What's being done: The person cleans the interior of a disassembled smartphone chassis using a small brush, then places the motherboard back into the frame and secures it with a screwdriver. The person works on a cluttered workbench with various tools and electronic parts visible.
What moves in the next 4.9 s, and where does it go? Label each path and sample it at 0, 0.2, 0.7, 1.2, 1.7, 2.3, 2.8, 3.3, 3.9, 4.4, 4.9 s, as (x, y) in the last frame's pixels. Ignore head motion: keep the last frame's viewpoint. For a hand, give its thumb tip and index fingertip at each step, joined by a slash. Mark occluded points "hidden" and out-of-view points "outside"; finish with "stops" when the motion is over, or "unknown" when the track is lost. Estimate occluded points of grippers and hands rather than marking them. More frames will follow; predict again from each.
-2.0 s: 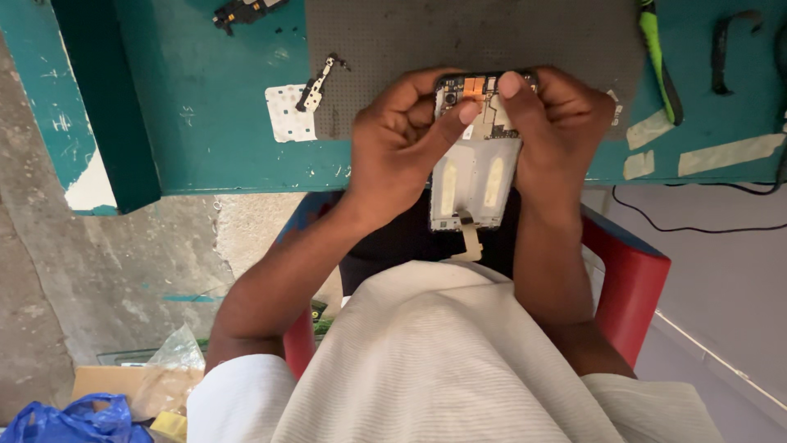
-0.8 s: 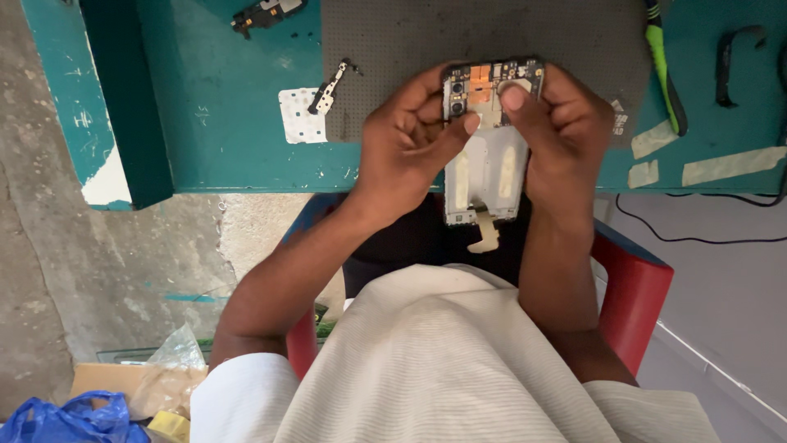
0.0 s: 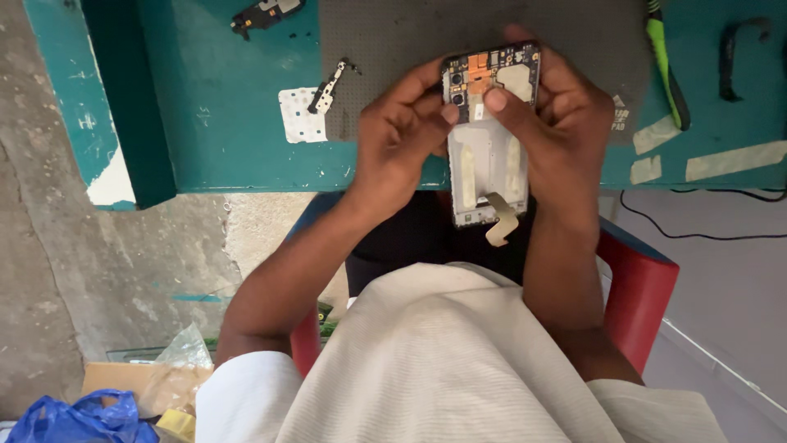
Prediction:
opened smartphone chassis with motherboard: (491, 133) (494, 133) (489, 134) (488, 136) (487, 137) (489, 140) (487, 136) (487, 133) (485, 112) (481, 88) (545, 81)
left hand: (452, 111)/(458, 63) (454, 115)/(459, 63) (463, 120)/(458, 60) (456, 113)/(452, 52) (450, 104)/(452, 49) (427, 107)/(446, 51) (433, 111)/(448, 51) (463, 115)/(457, 47) (459, 101)/(442, 45) (436, 90)/(412, 47) (312, 79)/(316, 42)
right hand: (492, 93)/(513, 36) (495, 90)/(515, 34) (490, 93)/(514, 37) (486, 102)/(513, 35) (480, 101)/(514, 13) (478, 100)/(505, 26) (478, 100)/(504, 27) (474, 106)/(510, 32) (484, 109)/(539, 21) (470, 166)/(583, 60) (545, 146)/(685, 35)

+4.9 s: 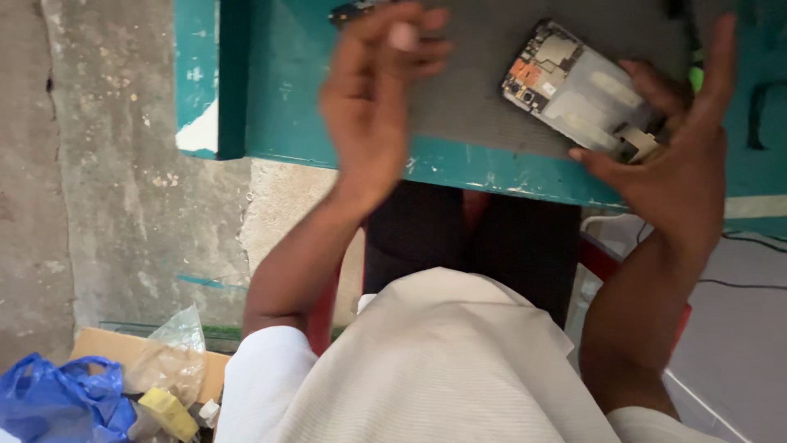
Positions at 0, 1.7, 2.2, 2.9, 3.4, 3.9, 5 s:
opened smartphone chassis with motherboard: (583, 95) (551, 87) stops

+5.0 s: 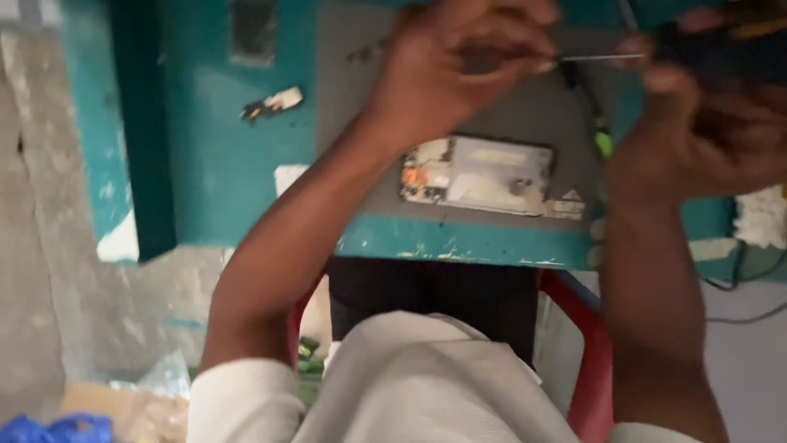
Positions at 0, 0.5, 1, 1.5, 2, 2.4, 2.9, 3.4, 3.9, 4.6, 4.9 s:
navy and orange screwdriver: (689, 54) (478, 88) (479, 102) (468, 107) (462, 111) (456, 116) (458, 116) (458, 109) (453, 109) (453, 110) (454, 117)
left hand: (535, 63)/(541, 26) (436, 118)/(434, 79) (399, 121)/(424, 99) (395, 120)/(431, 94) (394, 119)/(431, 85) (396, 121)/(434, 83) (397, 119)/(430, 85) (371, 89)/(400, 79) (369, 88)/(399, 76) (374, 90)/(403, 69) (375, 92)/(405, 64)
right hand: (650, 68)/(710, 46) (457, 109)/(504, 61) (462, 125)/(504, 81) (452, 130)/(480, 82) (449, 134)/(473, 88) (443, 139)/(465, 97) (442, 142)/(468, 99) (431, 155)/(462, 92) (433, 146)/(459, 87) (427, 149)/(450, 89) (431, 151)/(455, 96)

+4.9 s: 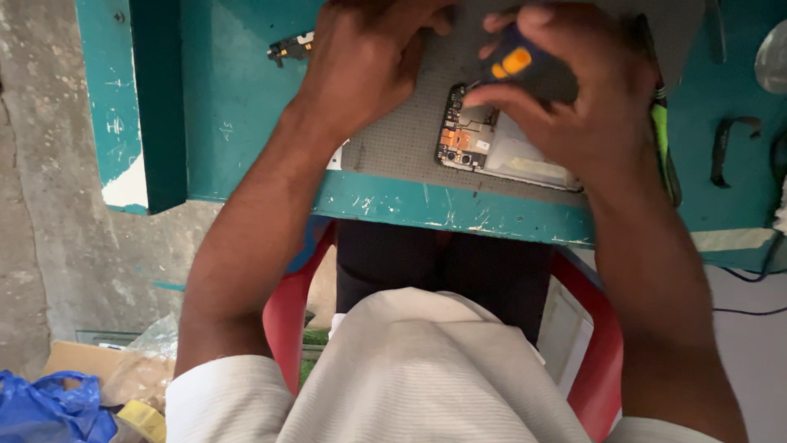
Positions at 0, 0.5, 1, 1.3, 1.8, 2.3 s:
right hand: (469, 103)/(526, 26) (473, 100)/(533, 23) (461, 101)/(531, 12) (469, 100)/(520, 32) (470, 115)/(520, 35) (475, 89)/(531, 9)

